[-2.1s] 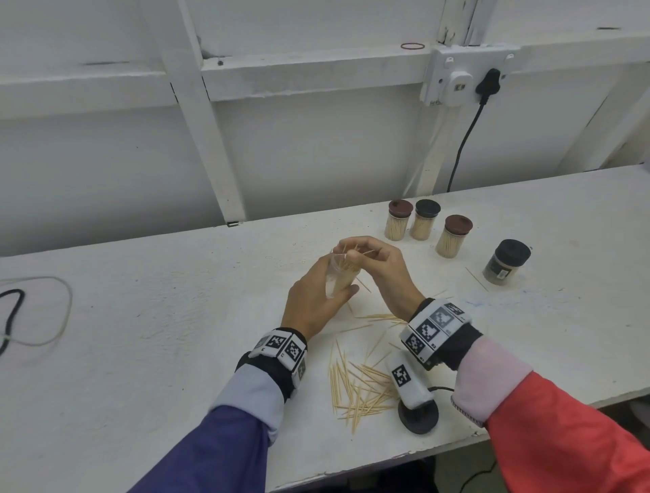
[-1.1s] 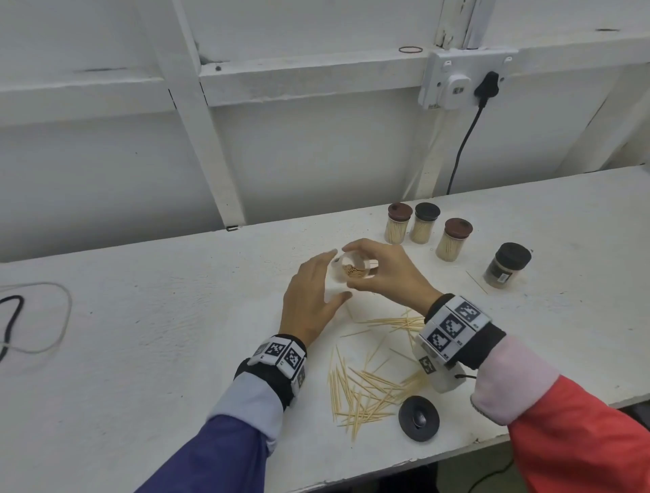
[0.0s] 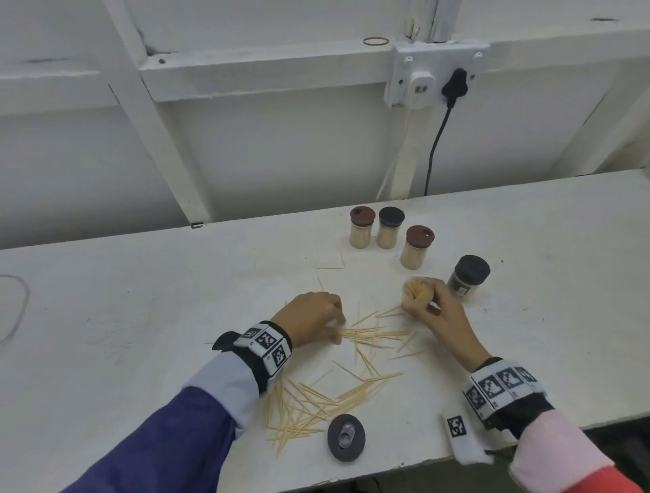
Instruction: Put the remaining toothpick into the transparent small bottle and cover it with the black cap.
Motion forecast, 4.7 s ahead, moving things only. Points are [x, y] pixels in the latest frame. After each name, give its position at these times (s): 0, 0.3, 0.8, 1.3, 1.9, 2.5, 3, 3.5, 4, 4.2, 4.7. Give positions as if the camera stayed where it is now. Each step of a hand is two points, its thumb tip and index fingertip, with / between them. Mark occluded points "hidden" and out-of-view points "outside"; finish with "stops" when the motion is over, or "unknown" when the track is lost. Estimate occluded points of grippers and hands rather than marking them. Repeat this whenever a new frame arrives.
small transparent open bottle: [416, 295] [422, 295] [388, 303] [394, 299] [382, 302] [383, 300] [384, 299] [382, 298] stops
left hand: [342, 334]/[343, 322] [339, 325]/[337, 329] [332, 325]/[323, 331] [337, 312]/[332, 314] [363, 280]/[359, 284] [376, 293]/[382, 296] [378, 293]/[383, 294] [319, 250]/[337, 230] [325, 240]/[331, 242] [345, 257]/[348, 257] [340, 272]/[353, 275]
right hand: [404, 304]/[412, 283] [414, 299]/[418, 281] [376, 311]/[385, 291] [380, 305]/[392, 286] [368, 313]/[380, 292] [366, 313]/[376, 295] [369, 309]/[378, 287] [370, 310]/[380, 287] [368, 313]/[378, 289] stops

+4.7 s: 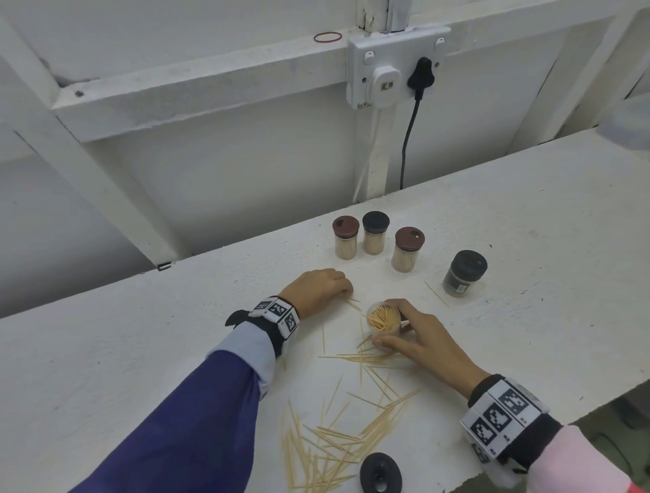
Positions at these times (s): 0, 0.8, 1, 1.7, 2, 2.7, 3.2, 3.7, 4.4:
few wooden toothpicks: [352, 302] [347, 312] [347, 315] [345, 318] [347, 320] [343, 312] [379, 295] [390, 310] hidden
left hand: [333, 291]/[346, 290] [334, 302]/[333, 297] [330, 300]/[332, 299] [332, 310]/[328, 305] [328, 307]/[328, 305] [329, 306]/[330, 308] [378, 292]/[380, 286] [386, 309]/[387, 302] [372, 305]/[384, 291]

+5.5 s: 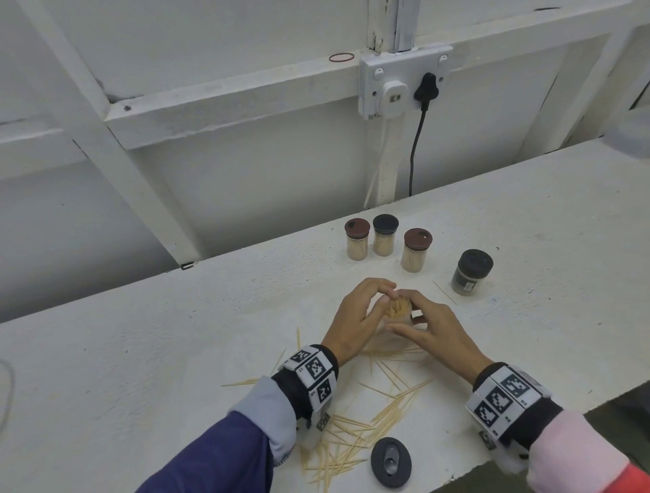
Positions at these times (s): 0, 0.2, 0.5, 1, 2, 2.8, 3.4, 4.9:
small transparent open bottle: [398, 312] [396, 312] [396, 313] [408, 297] [401, 304] [400, 306] [398, 309] [390, 318]
small bunch of toothpicks: hidden hidden hidden [389, 353] [384, 353] [388, 297] [392, 306] hidden
left hand: [385, 294]/[395, 296] [384, 297]/[389, 290] [390, 305]/[389, 298] [384, 341]/[376, 307] [365, 337]/[372, 339] [373, 293]/[372, 292] [376, 288]/[371, 293] [387, 306]/[393, 304]
right hand: [386, 326]/[387, 296] [386, 327]/[388, 296] [385, 329]/[388, 299] [395, 308]/[406, 283] [387, 317]/[397, 290] [387, 319]/[395, 291] [384, 323]/[391, 296] [380, 333]/[382, 300]

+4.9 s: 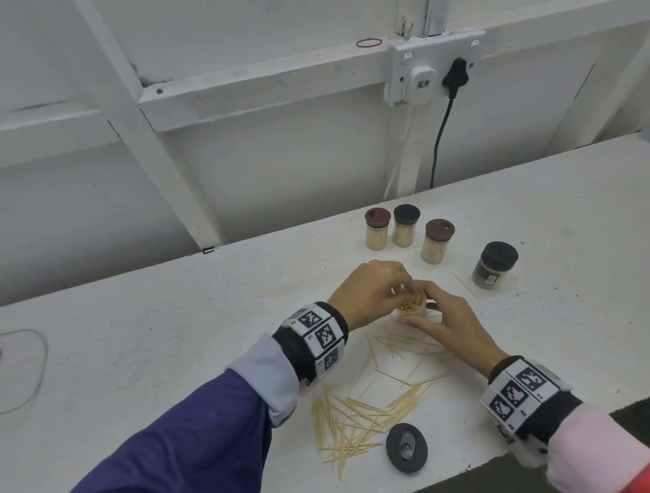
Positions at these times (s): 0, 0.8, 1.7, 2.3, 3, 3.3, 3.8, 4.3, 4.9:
small transparent open bottle: [410, 306] [413, 300] [410, 302] [407, 304] [403, 312] [394, 316] [352, 320] [359, 303] [365, 292]
thick bunch of toothpicks: [355, 422] [355, 422] [370, 402] [367, 378] [351, 332] [340, 313] [334, 259] [344, 262] [367, 271]
left hand: [407, 293]/[414, 292] [369, 452]/[372, 379] [353, 393]/[355, 390] [357, 370]/[365, 364] [345, 332]/[356, 343] [335, 313]/[347, 325] [337, 252]/[350, 260] [345, 254]/[357, 262] [361, 266]/[376, 263]
right hand: [400, 320]/[402, 288] [400, 315]/[409, 287] [399, 319]/[407, 289] [397, 321]/[403, 290] [395, 330]/[397, 298] [389, 335]/[387, 302] [342, 338]/[342, 309] [351, 312]/[351, 285] [354, 299]/[355, 267]

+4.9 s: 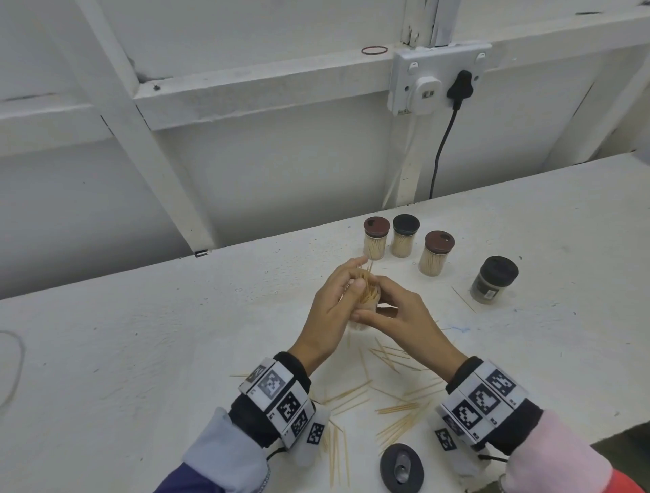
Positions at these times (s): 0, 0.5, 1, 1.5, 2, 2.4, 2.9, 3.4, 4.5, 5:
small transparent open bottle: [364, 305] [364, 309] [361, 305] [345, 296] [342, 311] [302, 328] [263, 345] [276, 343] [290, 346] [290, 344]
small bunch of toothpicks: hidden hidden hidden hidden hidden [408, 354] [408, 354] [388, 354] [364, 340] [287, 337]
left hand: [361, 278]/[375, 274] [366, 269]/[375, 286] [363, 267]/[370, 245] [347, 285]/[341, 259] [359, 349]/[330, 286] [324, 346]/[306, 315] [288, 356]/[266, 332] [298, 356]/[278, 331] [311, 358]/[287, 330] [314, 357]/[289, 328]
right hand: [352, 312]/[353, 278] [351, 318]/[353, 289] [347, 319]/[351, 287] [336, 306]/[338, 279] [336, 330]/[329, 298] [412, 295]/[419, 277] [440, 303]/[436, 305] [390, 372]/[393, 340] [361, 339]/[358, 344] [287, 337]/[287, 333]

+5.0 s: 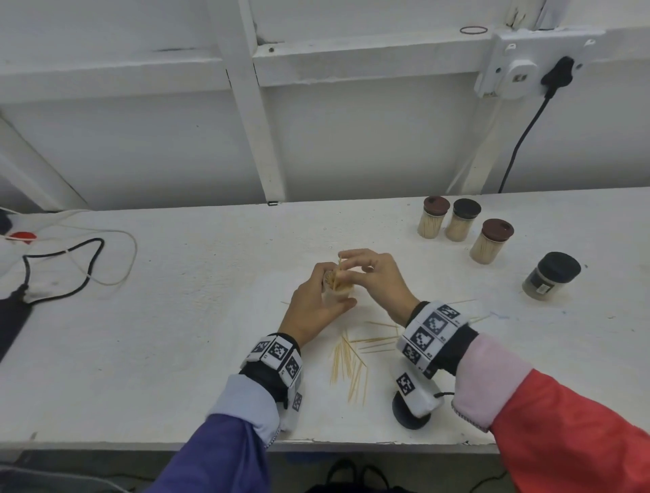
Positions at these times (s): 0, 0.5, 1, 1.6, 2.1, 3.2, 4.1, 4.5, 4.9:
small transparent open bottle: [336, 285] [337, 287] [330, 283] [326, 282] [330, 284] [336, 286] [325, 277] stops
single wooden toothpick: hidden hidden hidden [385, 297] [387, 296] [337, 272] hidden hidden hidden
left hand: [354, 300]/[338, 272] [353, 299]/[339, 266] [349, 295]/[335, 267] [343, 296]/[326, 260] [345, 300]/[331, 264] [351, 301]/[338, 271] [344, 285]/[326, 251] [345, 288]/[332, 255] [346, 292]/[336, 260]
right hand: [337, 276]/[337, 272] [330, 275]/[329, 261] [333, 280]/[329, 273] [404, 290]/[397, 291] [403, 294]/[402, 291] [335, 272]/[334, 272] [360, 291]/[359, 294] [363, 299]/[363, 299] [364, 296]/[362, 300]

